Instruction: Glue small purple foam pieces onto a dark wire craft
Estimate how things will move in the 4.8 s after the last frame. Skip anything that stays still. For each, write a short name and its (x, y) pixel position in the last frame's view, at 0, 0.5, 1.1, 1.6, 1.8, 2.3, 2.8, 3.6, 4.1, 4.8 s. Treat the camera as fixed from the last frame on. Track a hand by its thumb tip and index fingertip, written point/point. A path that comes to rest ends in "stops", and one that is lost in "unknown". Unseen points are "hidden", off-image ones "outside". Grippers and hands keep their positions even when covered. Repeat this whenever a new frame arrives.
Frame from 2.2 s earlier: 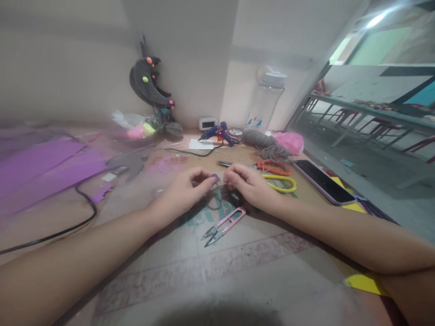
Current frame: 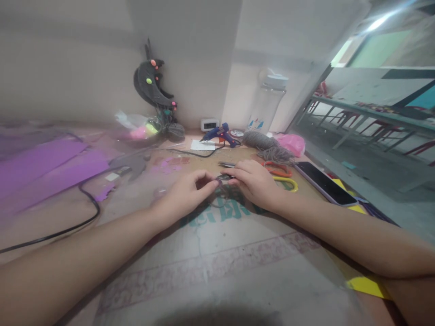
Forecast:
pink thread snips: (230, 180) (230, 181) (230, 180) (230, 178) (230, 186) (224, 228) stops
right hand: (227, 181)/(222, 173) (227, 181)/(221, 174) (228, 181)/(223, 175) (230, 180)/(224, 173) (230, 191)/(222, 179) (227, 184)/(228, 180) (224, 180)/(222, 184) stops

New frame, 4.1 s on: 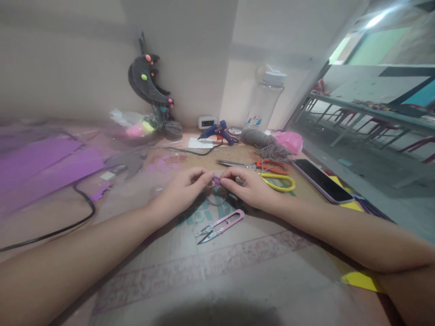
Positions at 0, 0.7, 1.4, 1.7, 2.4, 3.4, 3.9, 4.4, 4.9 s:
dark wire craft with small purple foam piece: (216, 182) (218, 182) (219, 183) (216, 177) stops
right hand: (221, 181)/(219, 185) (222, 180)/(221, 185) (222, 178)/(223, 187) (220, 181)/(221, 187) (219, 181)/(218, 184) (219, 186)/(218, 189) (232, 164)/(234, 164) (232, 141)/(229, 129) (225, 138)/(222, 132)

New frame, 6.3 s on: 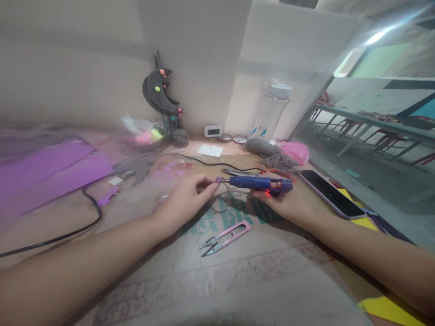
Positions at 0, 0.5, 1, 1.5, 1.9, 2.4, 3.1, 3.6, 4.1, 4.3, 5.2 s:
blue hot glue gun: (260, 185) (259, 185) (259, 185) (259, 185) (258, 185) (258, 187) (265, 162) (224, 135) (227, 141) stops
right hand: (253, 191)/(256, 191) (252, 192)/(253, 189) (252, 192)/(254, 190) (252, 192)/(257, 192) (253, 192)/(258, 193) (252, 192)/(257, 192) (259, 169)/(255, 175) (225, 142)/(225, 138) (234, 146)/(236, 142) (232, 164)/(238, 166) (227, 183)/(227, 184)

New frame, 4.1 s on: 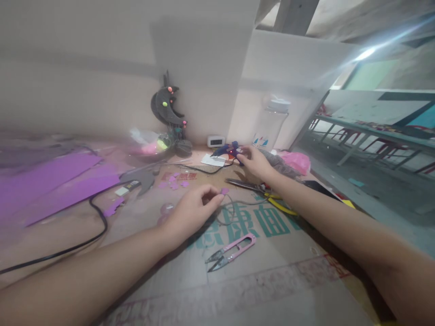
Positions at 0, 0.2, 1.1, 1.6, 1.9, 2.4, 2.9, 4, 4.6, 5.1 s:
dark wire craft with small purple foam piece: (224, 193) (224, 191) (226, 194) (230, 201) stops
left hand: (223, 196)/(223, 202) (224, 194)/(223, 200) (225, 198)/(221, 207) (228, 204)/(226, 213) (228, 204)/(225, 214) (229, 203)/(227, 208) (225, 195)/(223, 208) (226, 203)/(224, 209) stops
right hand: (237, 157)/(238, 153) (236, 175)/(242, 177) (232, 194)/(232, 195) (230, 196)/(232, 196) (230, 195)/(229, 196) (228, 199)/(230, 203) stops

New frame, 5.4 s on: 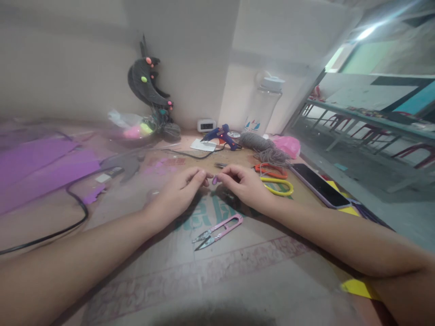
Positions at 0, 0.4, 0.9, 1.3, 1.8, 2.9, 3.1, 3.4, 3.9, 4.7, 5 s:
pink thread snips: (219, 232) (219, 232) (219, 232) (219, 232) (219, 232) (228, 182) (230, 182) (227, 183) stops
left hand: (207, 172)/(211, 181) (211, 175)/(210, 183) (215, 184)/(214, 190) (215, 184)/(213, 191) (215, 183)/(214, 191) (212, 181)/(210, 188) (212, 182)/(209, 190) stops
right hand: (218, 176)/(218, 182) (218, 176)/(217, 182) (218, 177)/(219, 183) (216, 179)/(219, 185) (219, 175)/(216, 173) (232, 190)/(221, 180) (233, 187)/(227, 173) (231, 186)/(224, 176) (230, 188)/(224, 177) stops

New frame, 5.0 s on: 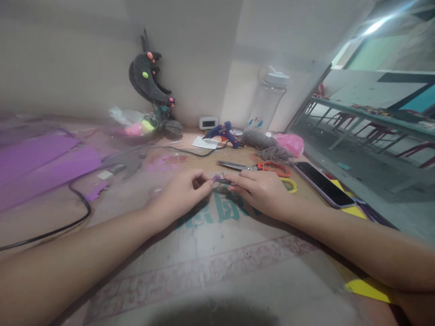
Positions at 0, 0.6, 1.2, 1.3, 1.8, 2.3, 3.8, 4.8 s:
pink thread snips: (229, 184) (235, 189) (231, 187) (231, 183) (231, 181) (230, 181) (233, 193) (225, 227)
right hand: (232, 188)/(225, 178) (233, 198)/(225, 180) (230, 193)/(223, 179) (230, 189)/(224, 174) (231, 184)/(225, 174) (232, 184)/(225, 175) (231, 205)/(222, 188) (223, 183)/(223, 188)

